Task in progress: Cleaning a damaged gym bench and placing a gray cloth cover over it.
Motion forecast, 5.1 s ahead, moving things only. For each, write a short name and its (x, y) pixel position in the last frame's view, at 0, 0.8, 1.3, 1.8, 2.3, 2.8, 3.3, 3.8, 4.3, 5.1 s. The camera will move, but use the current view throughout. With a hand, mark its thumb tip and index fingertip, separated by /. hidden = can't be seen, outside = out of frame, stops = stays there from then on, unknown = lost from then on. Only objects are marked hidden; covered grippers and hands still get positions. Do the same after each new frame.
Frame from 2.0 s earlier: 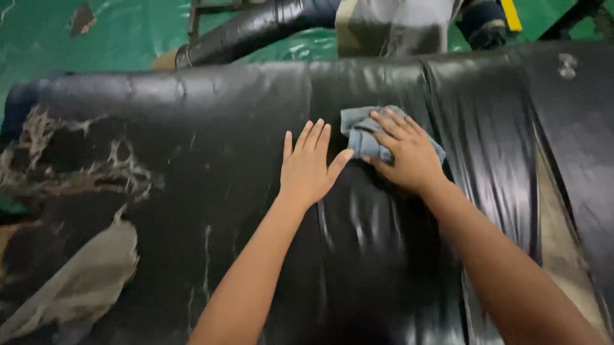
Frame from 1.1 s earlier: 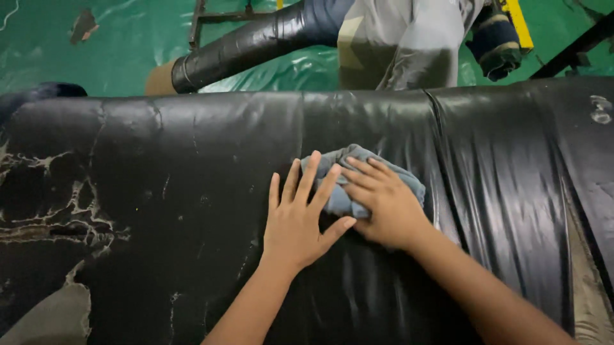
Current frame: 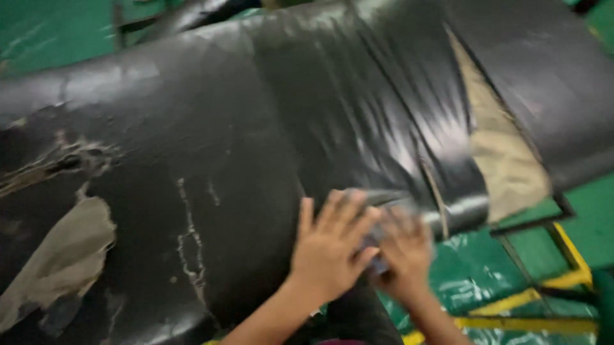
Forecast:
blue-gray cleaning rag: (389, 228) (491, 183) (469, 162) (406, 205) (202, 250) (59, 321) outside (163, 259) (175, 224) (138, 92)
left hand: (375, 250)/(374, 210) (468, 204)/(484, 174) (475, 197)/(472, 161) (404, 248)/(379, 226) (218, 297)/(187, 257) outside outside (153, 320)/(133, 268) (147, 263)/(136, 214) (131, 118)/(90, 77)
right hand: (369, 256)/(374, 231) (476, 210)/(486, 191) (456, 195)/(463, 160) (392, 239)/(382, 212) (208, 299)/(175, 271) outside outside (193, 290)/(169, 261) (179, 269)/(155, 228) (148, 122)/(129, 88)

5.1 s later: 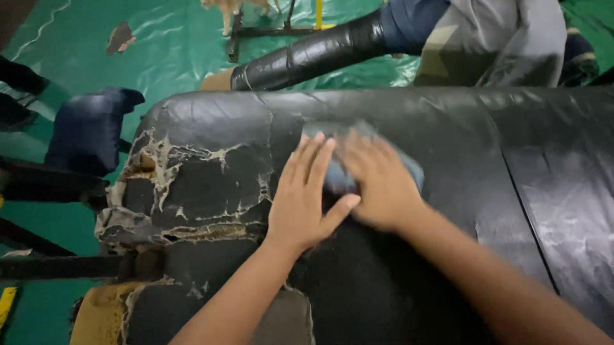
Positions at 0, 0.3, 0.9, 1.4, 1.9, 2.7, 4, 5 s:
blue-gray cleaning rag: (362, 163) (413, 155) outside outside outside outside outside outside
left hand: (356, 198)/(328, 140) (347, 196)/(333, 147) outside outside outside outside outside outside
right hand: (345, 191)/(340, 149) (385, 170)/(392, 136) outside outside outside outside outside outside

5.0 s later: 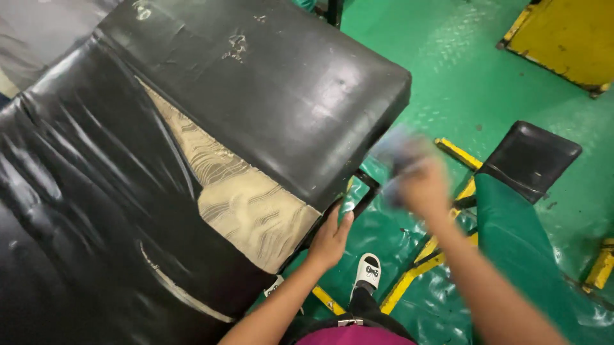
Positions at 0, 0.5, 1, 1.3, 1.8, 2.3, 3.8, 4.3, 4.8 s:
blue-gray cleaning rag: (398, 163) (364, 220) (394, 182) (371, 225) (386, 196) (444, 138) (330, 49) (340, 38) (324, 13)
left hand: (349, 215)/(343, 199) (345, 221)/(338, 225) (356, 214)/(356, 204) (350, 208)/(352, 199) (371, 221)/(371, 208) (375, 186)/(374, 157) (327, 60)/(292, 21) (346, 53)/(314, 36) (369, 35)/(328, 22)
right hand: (403, 176)/(410, 152) (360, 253)/(347, 229) (397, 190)/(403, 162) (365, 252)/(357, 232) (391, 194)/(400, 186) (443, 146)/(452, 130) (333, 82)/(317, 49) (362, 70)/(333, 42) (335, 29)/(315, 6)

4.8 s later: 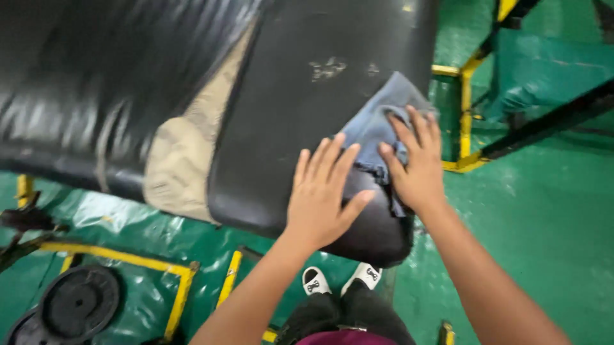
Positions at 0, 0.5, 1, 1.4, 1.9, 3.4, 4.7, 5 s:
blue-gray cleaning rag: (389, 134) (389, 145) (408, 87) (404, 133) (424, 282) (469, 187) (486, 135) (515, 134)
left hand: (369, 192)/(352, 144) (387, 179)/(363, 133) (432, 134)/(403, 98) (440, 204)/(415, 179) (406, 289)/(387, 281) (454, 155)/(431, 169) (477, 141)/(464, 139) (480, 142)/(460, 136)
right hand: (381, 153)/(389, 121) (366, 174)/(374, 137) (400, 114)/(396, 83) (418, 152)/(399, 136) (462, 290)/(439, 290) (501, 180)/(477, 142) (525, 172)/(499, 119) (520, 120)/(506, 89)

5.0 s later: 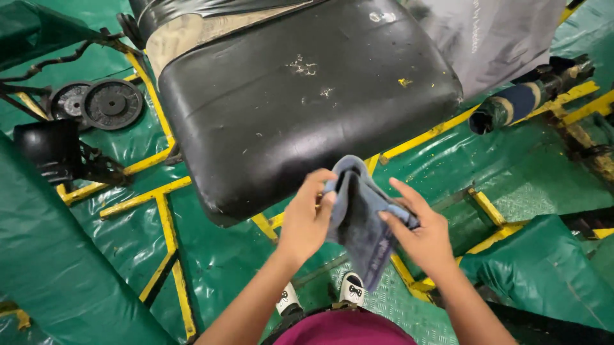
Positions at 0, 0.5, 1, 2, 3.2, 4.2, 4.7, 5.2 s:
blue-gray cleaning rag: (363, 218) (364, 223) (333, 231) (352, 202) (421, 101) (437, 88) (419, 52) (426, 41)
left hand: (332, 196)/(326, 180) (321, 237)/(314, 217) (284, 229)/(285, 218) (274, 206)/(267, 170) (372, 126)/(369, 87) (388, 60)/(372, 39) (432, 28)/(403, 6) outside
right hand: (382, 218)/(389, 184) (409, 218)/(396, 197) (380, 239)/(375, 225) (434, 182)/(444, 180) (470, 83)/(499, 57) (432, 62)/(442, 41) (409, 28)/(411, 7) (429, 55)/(412, 35)

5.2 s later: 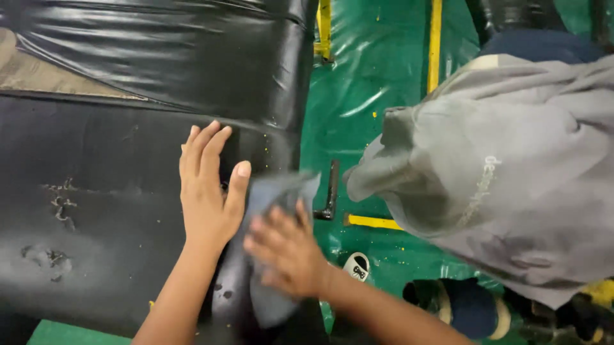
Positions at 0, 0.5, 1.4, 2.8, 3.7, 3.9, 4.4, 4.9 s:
blue-gray cleaning rag: (278, 244) (266, 160) (232, 42) (139, 86) (145, 90) (141, 87) (134, 85) (131, 86)
left hand: (246, 163)/(226, 131) (223, 157)/(207, 124) (195, 138)/(152, 126) (92, 99)/(49, 104) (93, 110)/(62, 113) (95, 102)/(73, 102) (86, 106)/(55, 100) (84, 115)/(55, 104)
right hand: (261, 270)/(253, 232) (254, 193)/(234, 163) (217, 118)/(181, 57) (125, 130)/(69, 90) (140, 145)/(86, 102) (135, 142)/(89, 97) (135, 134)/(87, 95) (130, 130)/(79, 88)

